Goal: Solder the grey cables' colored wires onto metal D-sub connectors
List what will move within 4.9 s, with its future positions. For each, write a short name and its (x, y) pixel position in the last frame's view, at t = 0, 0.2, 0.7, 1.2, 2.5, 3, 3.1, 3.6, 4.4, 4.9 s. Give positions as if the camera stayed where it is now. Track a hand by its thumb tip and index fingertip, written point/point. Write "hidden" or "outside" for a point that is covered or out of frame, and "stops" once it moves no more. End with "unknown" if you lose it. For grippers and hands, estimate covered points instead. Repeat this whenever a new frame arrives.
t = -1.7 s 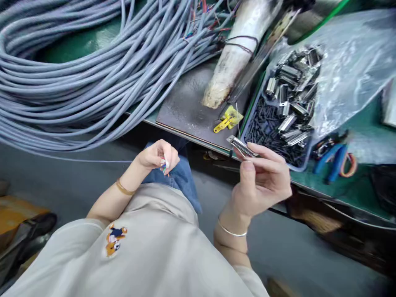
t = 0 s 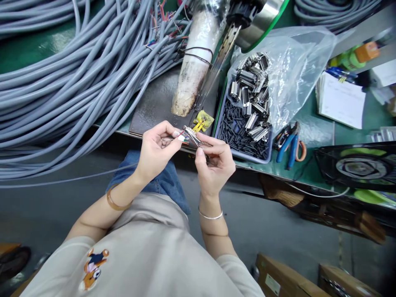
metal D-sub connector: (192, 136) (193, 134) (194, 131) (194, 131) (193, 132) (194, 130) (194, 130) (190, 135) (191, 133) (195, 129)
left hand: (188, 138)/(177, 141) (188, 135)/(177, 138) (190, 131)/(179, 136) (190, 130)/(179, 136) (186, 135)/(180, 136) (185, 132)/(181, 135) (185, 132)/(181, 136) (184, 138)/(178, 139) (187, 139)/(181, 141) (188, 134)/(183, 136)
right hand: (197, 149)/(200, 153) (198, 146)/(200, 150) (200, 144)/(203, 148) (199, 143)/(202, 147) (196, 146)/(199, 149) (196, 142)/(197, 145) (196, 142)/(197, 144) (194, 148)/(193, 152) (197, 145)/(199, 148) (195, 139)/(197, 140)

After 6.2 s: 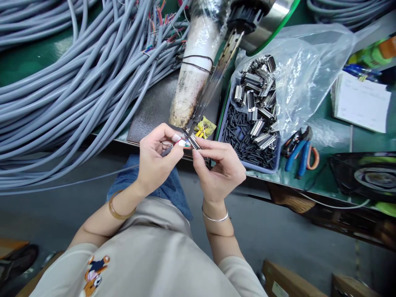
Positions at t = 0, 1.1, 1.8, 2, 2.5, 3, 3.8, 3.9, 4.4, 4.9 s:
metal D-sub connector: (191, 140) (191, 140) (190, 140) (190, 140) (191, 141) (189, 139) (189, 138) (189, 138) (188, 143) (190, 159)
grey cable with colored wire ends: (171, 148) (172, 149) (170, 148) (170, 148) (170, 147) (169, 147) (170, 146) (169, 146) (169, 150) (170, 169)
left hand: (185, 142)/(179, 146) (186, 146)/(179, 149) (184, 142)/(179, 146) (186, 142)/(178, 146) (185, 143)/(179, 147) (184, 143)/(178, 147) (184, 142)/(178, 146) (184, 141)/(178, 146) (183, 147)/(177, 149) (184, 168)/(178, 171)
right hand: (192, 150)/(194, 153) (192, 151)/(195, 156) (192, 150)/(194, 154) (192, 151)/(195, 156) (193, 152)/(195, 156) (191, 149)/(192, 153) (190, 148)/(193, 152) (190, 148)/(192, 152) (194, 154)/(195, 156) (191, 173)/(188, 167)

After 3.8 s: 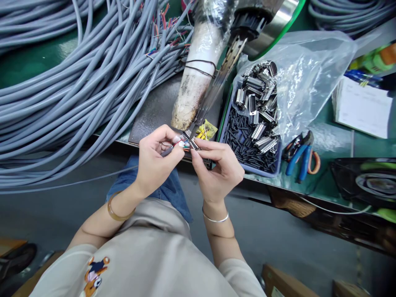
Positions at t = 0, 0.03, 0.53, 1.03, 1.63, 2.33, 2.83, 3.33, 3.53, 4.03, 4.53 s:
metal D-sub connector: (191, 141) (190, 141) (190, 145) (191, 161) (185, 166) (186, 162) (184, 163) (187, 174) (183, 178) (182, 174) (186, 169)
grey cable with colored wire ends: (171, 148) (171, 148) (171, 152) (171, 171) (166, 167) (166, 169) (168, 171) (165, 183) (160, 185) (166, 185) (167, 172)
thin silver solder wire: hidden hidden hidden (214, 133) (229, 145) (208, 139) (210, 140) (228, 158) (220, 161) (212, 155) (218, 153)
left hand: (186, 144)/(180, 149) (186, 144)/(180, 149) (185, 150)/(179, 151) (186, 170)/(180, 174) (181, 167)/(172, 169) (180, 173)/(183, 165) (183, 174)/(176, 168) (172, 180)/(165, 172) (167, 188)/(158, 177) (179, 192)/(174, 181) (177, 173)/(168, 167)
right hand: (192, 151)/(194, 155) (192, 150)/(194, 154) (195, 157)/(196, 158) (192, 175)/(189, 169) (184, 180)/(189, 167) (194, 166)/(196, 170) (193, 169)/(194, 170) (200, 213)/(195, 201) (193, 206)/(191, 201) (178, 186)/(176, 189) (253, 194)/(264, 187)

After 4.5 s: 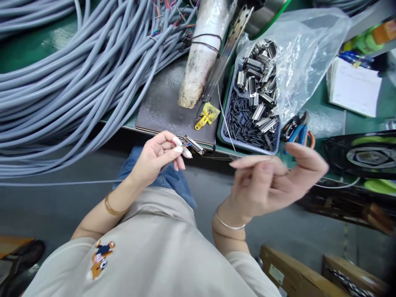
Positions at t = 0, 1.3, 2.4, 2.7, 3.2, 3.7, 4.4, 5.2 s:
metal D-sub connector: (195, 145) (197, 119) (197, 118) (197, 118) (197, 117) (194, 119) (203, 137) (197, 119)
grey cable with colored wire ends: (176, 150) (177, 128) (178, 127) (178, 127) (178, 125) (177, 128) (183, 144) (178, 128)
thin silver solder wire: (226, 125) (214, 105) (213, 106) (214, 106) (214, 107) (213, 107) (215, 117) (213, 108)
left hand: (187, 149)/(177, 146) (191, 125)/(186, 128) (194, 122)/(186, 127) (194, 122)/(188, 127) (195, 119)/(187, 125) (191, 124)/(186, 128) (198, 142)/(190, 144) (191, 126)/(188, 128)
right hand: (260, 158)/(270, 149) (204, 140)/(209, 140) (206, 137)/(212, 137) (206, 137)/(212, 137) (206, 134)/(211, 135) (201, 138)/(205, 138) (220, 138)/(225, 144) (202, 136)/(205, 139)

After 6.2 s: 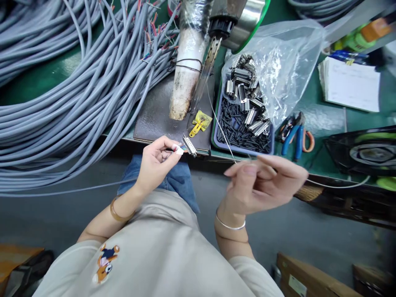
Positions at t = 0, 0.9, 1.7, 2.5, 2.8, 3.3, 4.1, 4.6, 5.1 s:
metal D-sub connector: (190, 145) (189, 130) (189, 129) (197, 151) (195, 156) (193, 155) (190, 155) (189, 150) (186, 139)
grey cable with colored wire ends: (174, 152) (172, 138) (171, 137) (180, 151) (176, 157) (174, 166) (172, 164) (172, 157) (171, 147)
thin silver solder wire: (222, 134) (206, 108) (205, 105) (202, 130) (206, 128) (202, 126) (209, 137) (214, 129) (210, 118)
left hand: (188, 152)/(179, 153) (187, 132)/(181, 136) (183, 134)/(182, 136) (193, 149)/(184, 151) (187, 152)/(183, 153) (187, 164)/(188, 167) (186, 168)/(183, 162) (183, 156)/(178, 156) (185, 145)/(181, 146)
right hand: (237, 163)/(248, 157) (195, 142)/(195, 145) (193, 139)/(193, 142) (199, 162)/(202, 168) (197, 153)/(200, 158) (196, 146)/(201, 153) (182, 175)/(177, 170) (234, 164)/(243, 156) (193, 152)/(192, 157)

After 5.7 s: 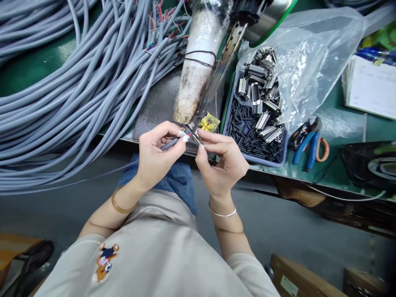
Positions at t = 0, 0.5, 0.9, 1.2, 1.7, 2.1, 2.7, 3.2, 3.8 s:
metal D-sub connector: (192, 134) (191, 135) (191, 134) (192, 132) (193, 141) (207, 154) (200, 156) stops
grey cable with colored wire ends: (173, 143) (174, 145) (175, 144) (176, 143) (176, 151) (181, 163) (174, 165) (176, 168) (179, 167)
thin silver solder wire: (216, 111) (216, 110) (217, 106) (217, 106) (216, 110) (216, 123) (214, 125) (220, 143) (219, 137)
left hand: (187, 139)/(186, 142) (186, 142)/(186, 145) (183, 137)/(186, 144) (183, 137)/(188, 143) (186, 151)/(190, 156) (187, 168)/(183, 147) (180, 168)/(177, 169) (180, 170)/(178, 172) (185, 174)/(178, 172)
right hand: (198, 146)/(199, 151) (198, 149)/(199, 155) (197, 144)/(197, 150) (197, 144)/(197, 149) (199, 151)/(199, 152) (211, 157)/(214, 162) (210, 158)/(212, 161) (184, 189)/(185, 176) (193, 172)/(191, 178)

